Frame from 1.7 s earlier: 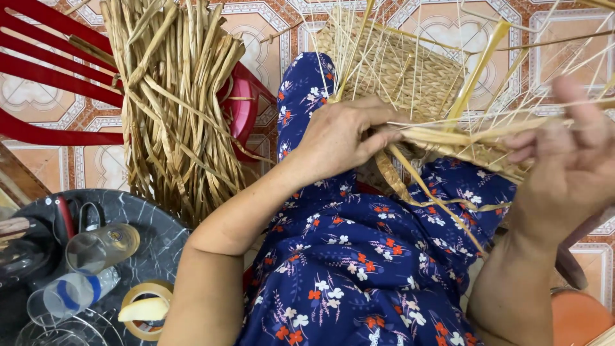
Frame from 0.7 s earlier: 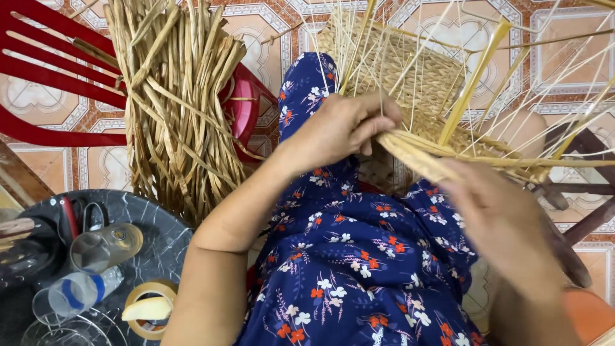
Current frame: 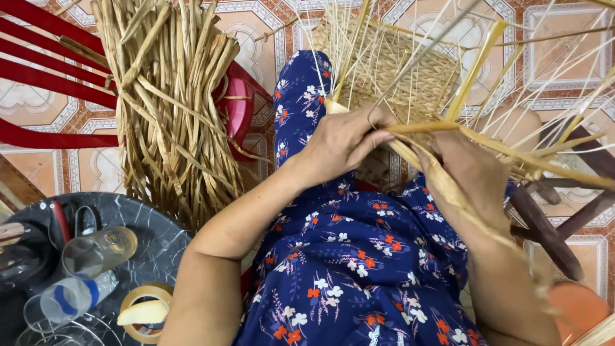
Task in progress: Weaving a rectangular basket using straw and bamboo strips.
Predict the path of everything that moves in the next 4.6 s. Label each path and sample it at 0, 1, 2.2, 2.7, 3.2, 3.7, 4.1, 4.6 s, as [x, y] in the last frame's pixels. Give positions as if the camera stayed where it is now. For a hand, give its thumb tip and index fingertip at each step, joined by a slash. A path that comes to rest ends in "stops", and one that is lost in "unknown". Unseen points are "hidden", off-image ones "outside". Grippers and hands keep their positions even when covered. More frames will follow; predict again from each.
partly woven rectangular basket: [437, 113] [442, 107] [461, 85] [453, 99] [442, 99] [440, 103] [443, 106] [445, 106]
left hand: [391, 139]/[387, 125] [393, 135]/[389, 121] [404, 125]/[407, 114] [379, 124]/[376, 114] [408, 132]/[407, 121] [393, 121]/[394, 106] [402, 166]/[416, 139] [418, 137]/[412, 128]
right hand: [421, 150]/[424, 133] [406, 133]/[408, 115] [424, 124]/[429, 104] [462, 148]/[470, 133] outside [449, 223]/[458, 199] [544, 239]/[546, 217] [557, 239]/[539, 214]

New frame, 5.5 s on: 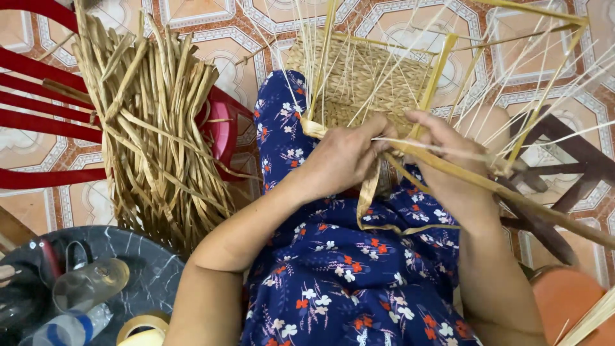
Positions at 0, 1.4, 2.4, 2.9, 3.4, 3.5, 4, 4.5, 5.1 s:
partly woven rectangular basket: [413, 113] [409, 104] [408, 104] [408, 104] [407, 105] [408, 106] [410, 104] [407, 101] [413, 109]
left hand: [386, 141]/[385, 133] [397, 121]/[394, 108] [399, 125]/[392, 116] [407, 136]/[399, 128] [407, 127]/[390, 127] [404, 130]/[390, 127] [401, 126]/[400, 124] [395, 167]/[404, 120] [391, 155]/[414, 131]
right hand: [413, 143]/[415, 118] [380, 183]/[402, 160] [382, 191]/[396, 182] [415, 110]/[413, 111] [418, 139]/[419, 131] [420, 138]/[421, 127] [420, 113]/[417, 91] [462, 128]/[457, 90] [476, 197]/[468, 185]

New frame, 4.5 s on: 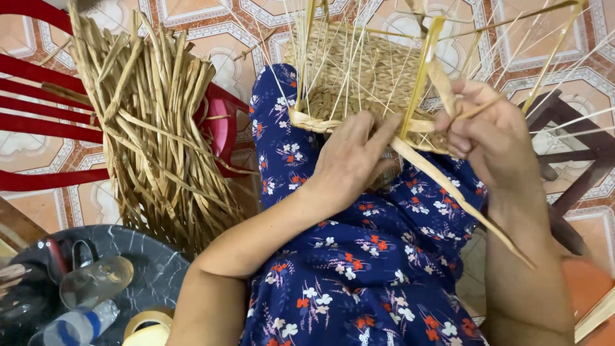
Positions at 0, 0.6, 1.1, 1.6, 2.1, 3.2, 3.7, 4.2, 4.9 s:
left hand: [392, 167]/[400, 118] [388, 154]/[410, 130] [401, 156]/[416, 143] [418, 140]/[412, 131] [420, 145]/[422, 131] [423, 145]/[430, 135] [427, 135]/[424, 133] [436, 162]/[438, 144] [438, 142]/[434, 132]
right hand: [461, 124]/[456, 84] [479, 194]/[471, 182] [482, 205]/[474, 192] [494, 163]/[497, 143] [434, 139]/[455, 126] [471, 147]/[482, 142] [480, 170]/[493, 161] [477, 173]/[475, 155] [501, 142]/[484, 143]

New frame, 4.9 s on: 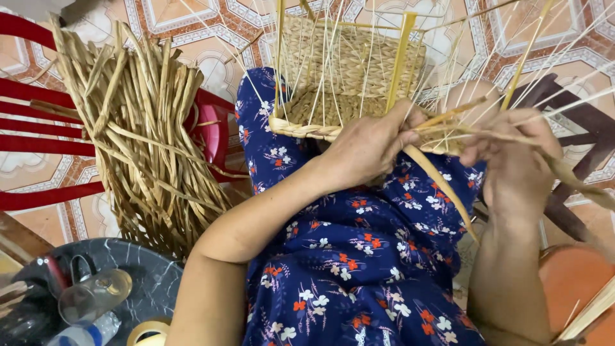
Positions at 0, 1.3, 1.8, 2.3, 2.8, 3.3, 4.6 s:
left hand: [419, 135]/[415, 125] [430, 134]/[430, 120] [434, 145]/[425, 136] [432, 150]/[425, 142] [446, 139]/[443, 130] [444, 130]/[446, 129] [463, 158]/[465, 142]
right hand: [484, 129]/[468, 131] [462, 180]/[472, 170] [446, 156]/[448, 144] [439, 138]/[443, 139] [495, 153]/[488, 147] [478, 161]/[492, 150] [479, 149]/[484, 141]

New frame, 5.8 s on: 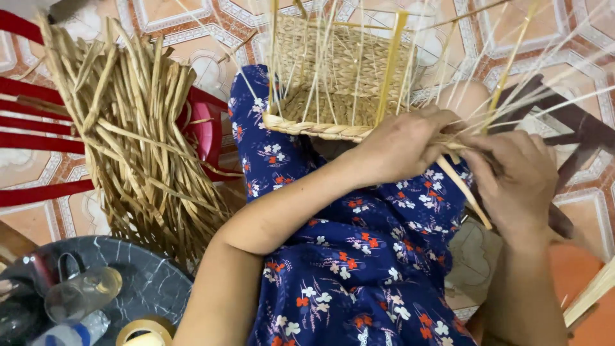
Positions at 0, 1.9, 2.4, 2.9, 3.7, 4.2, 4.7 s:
partly woven rectangular basket: [377, 91] [370, 97] [370, 97] [366, 91] stops
long dried straw strand: hidden [217, 42] [489, 194] [511, 194] [552, 195] [550, 203] [480, 190]
left hand: [445, 142]/[453, 133] [171, 108]/[175, 106] [410, 187]/[416, 169] [438, 144]/[440, 134] [424, 157]/[422, 149] [433, 139]/[437, 125] [437, 147]/[438, 139]
right hand: [464, 158]/[473, 149] [503, 171]/[514, 142] [597, 231]/[586, 226] unknown

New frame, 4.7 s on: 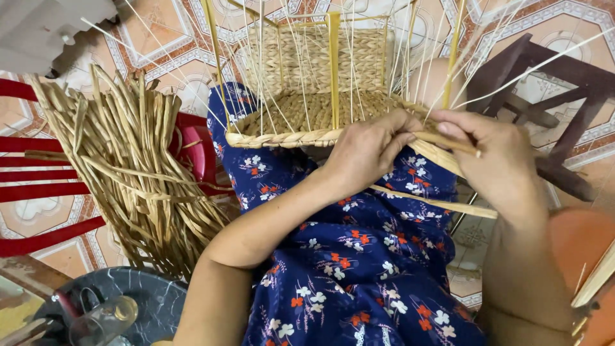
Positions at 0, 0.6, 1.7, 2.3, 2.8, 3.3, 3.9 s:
long dried straw strand: [466, 173] [465, 171] [422, 216] [456, 173] [523, 114] [519, 106] outside
left hand: [412, 135]/[412, 127] [420, 122]/[418, 116] [429, 117]/[428, 104] [424, 120]/[426, 108] [436, 132]/[422, 127] [435, 127]/[425, 122] [436, 116]/[424, 115]
right hand: [443, 130]/[438, 112] [445, 125]/[446, 111] [414, 171]/[419, 163] [433, 156]/[436, 136] [453, 144]/[465, 137] [476, 134]/[471, 122] [552, 49]/[577, 31]

